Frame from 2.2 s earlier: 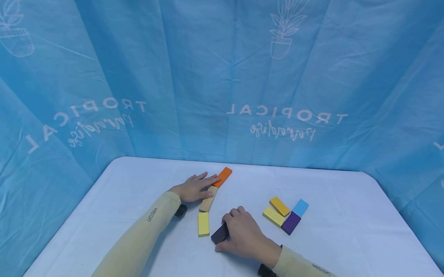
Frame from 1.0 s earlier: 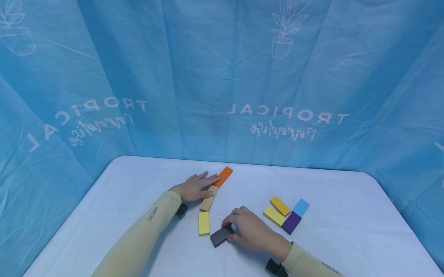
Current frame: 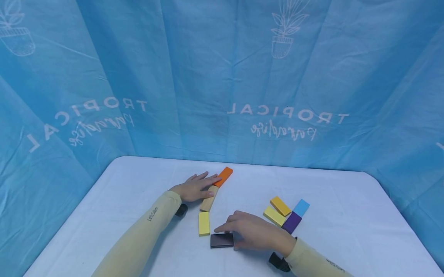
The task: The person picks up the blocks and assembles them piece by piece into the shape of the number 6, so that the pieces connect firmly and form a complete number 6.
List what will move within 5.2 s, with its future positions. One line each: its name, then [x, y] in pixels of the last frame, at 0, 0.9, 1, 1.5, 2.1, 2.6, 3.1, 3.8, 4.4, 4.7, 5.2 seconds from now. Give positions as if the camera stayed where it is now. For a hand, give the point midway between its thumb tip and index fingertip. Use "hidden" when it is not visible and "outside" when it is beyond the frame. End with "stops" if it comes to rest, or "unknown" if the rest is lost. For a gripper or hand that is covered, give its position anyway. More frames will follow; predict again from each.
right hand: [220, 239] [214, 246] [214, 246] [213, 245] [220, 239] [244, 221] [264, 204] [271, 195] [273, 202] stops

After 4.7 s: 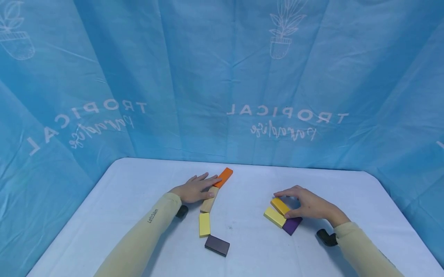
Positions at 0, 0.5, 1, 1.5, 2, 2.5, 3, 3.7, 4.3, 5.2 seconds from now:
golden yellow block: [280, 206] [280, 206] [279, 204] [280, 202] [276, 206] [270, 214] [257, 229] [246, 239] [242, 241] [242, 241]
right hand: [273, 205] [273, 204] [271, 202] [272, 201] [269, 205] [262, 213] [250, 227] [239, 237] [235, 241] [234, 241]

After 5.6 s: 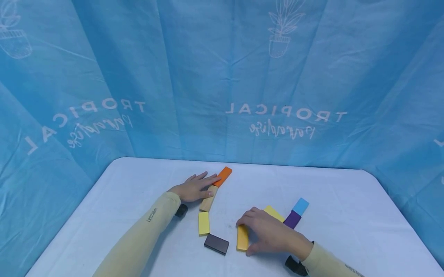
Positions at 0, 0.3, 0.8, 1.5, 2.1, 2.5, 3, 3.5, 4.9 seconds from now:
right hand: [234, 238] [235, 236] [234, 239] [234, 239] [234, 240] [234, 241] [234, 242] [235, 242] [263, 205]

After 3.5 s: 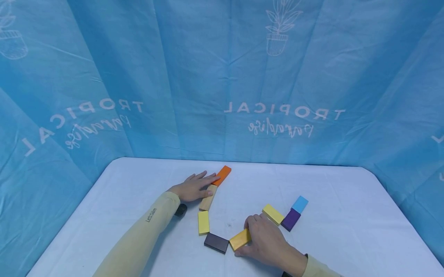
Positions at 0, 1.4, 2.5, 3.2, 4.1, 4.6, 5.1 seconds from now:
pale yellow block: [273, 215] [273, 215] [273, 214] [273, 214] [273, 213] [268, 212] [262, 213]
right hand: [234, 241] [262, 203] [266, 213] [266, 213] [264, 212] [259, 211] [253, 212]

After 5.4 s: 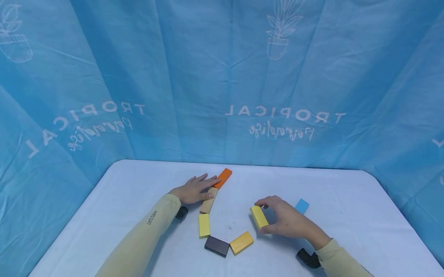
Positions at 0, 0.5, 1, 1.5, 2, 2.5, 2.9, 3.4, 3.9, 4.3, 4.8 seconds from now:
pale yellow block: [259, 217] [257, 218] [256, 221] [254, 222] stops

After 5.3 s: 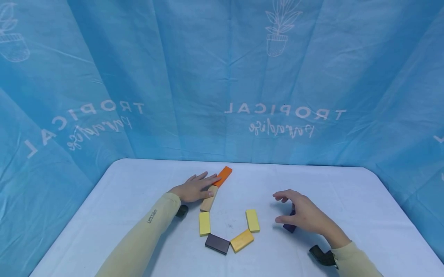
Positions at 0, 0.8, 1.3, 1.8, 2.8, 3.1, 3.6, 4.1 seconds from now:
light blue block: [301, 204] [301, 204] [301, 204] [301, 205] [301, 204] [301, 204] [299, 200] [288, 198]
right hand: [268, 207] [292, 198] [295, 198] [295, 202] [293, 203] [294, 204] [292, 199] [281, 196]

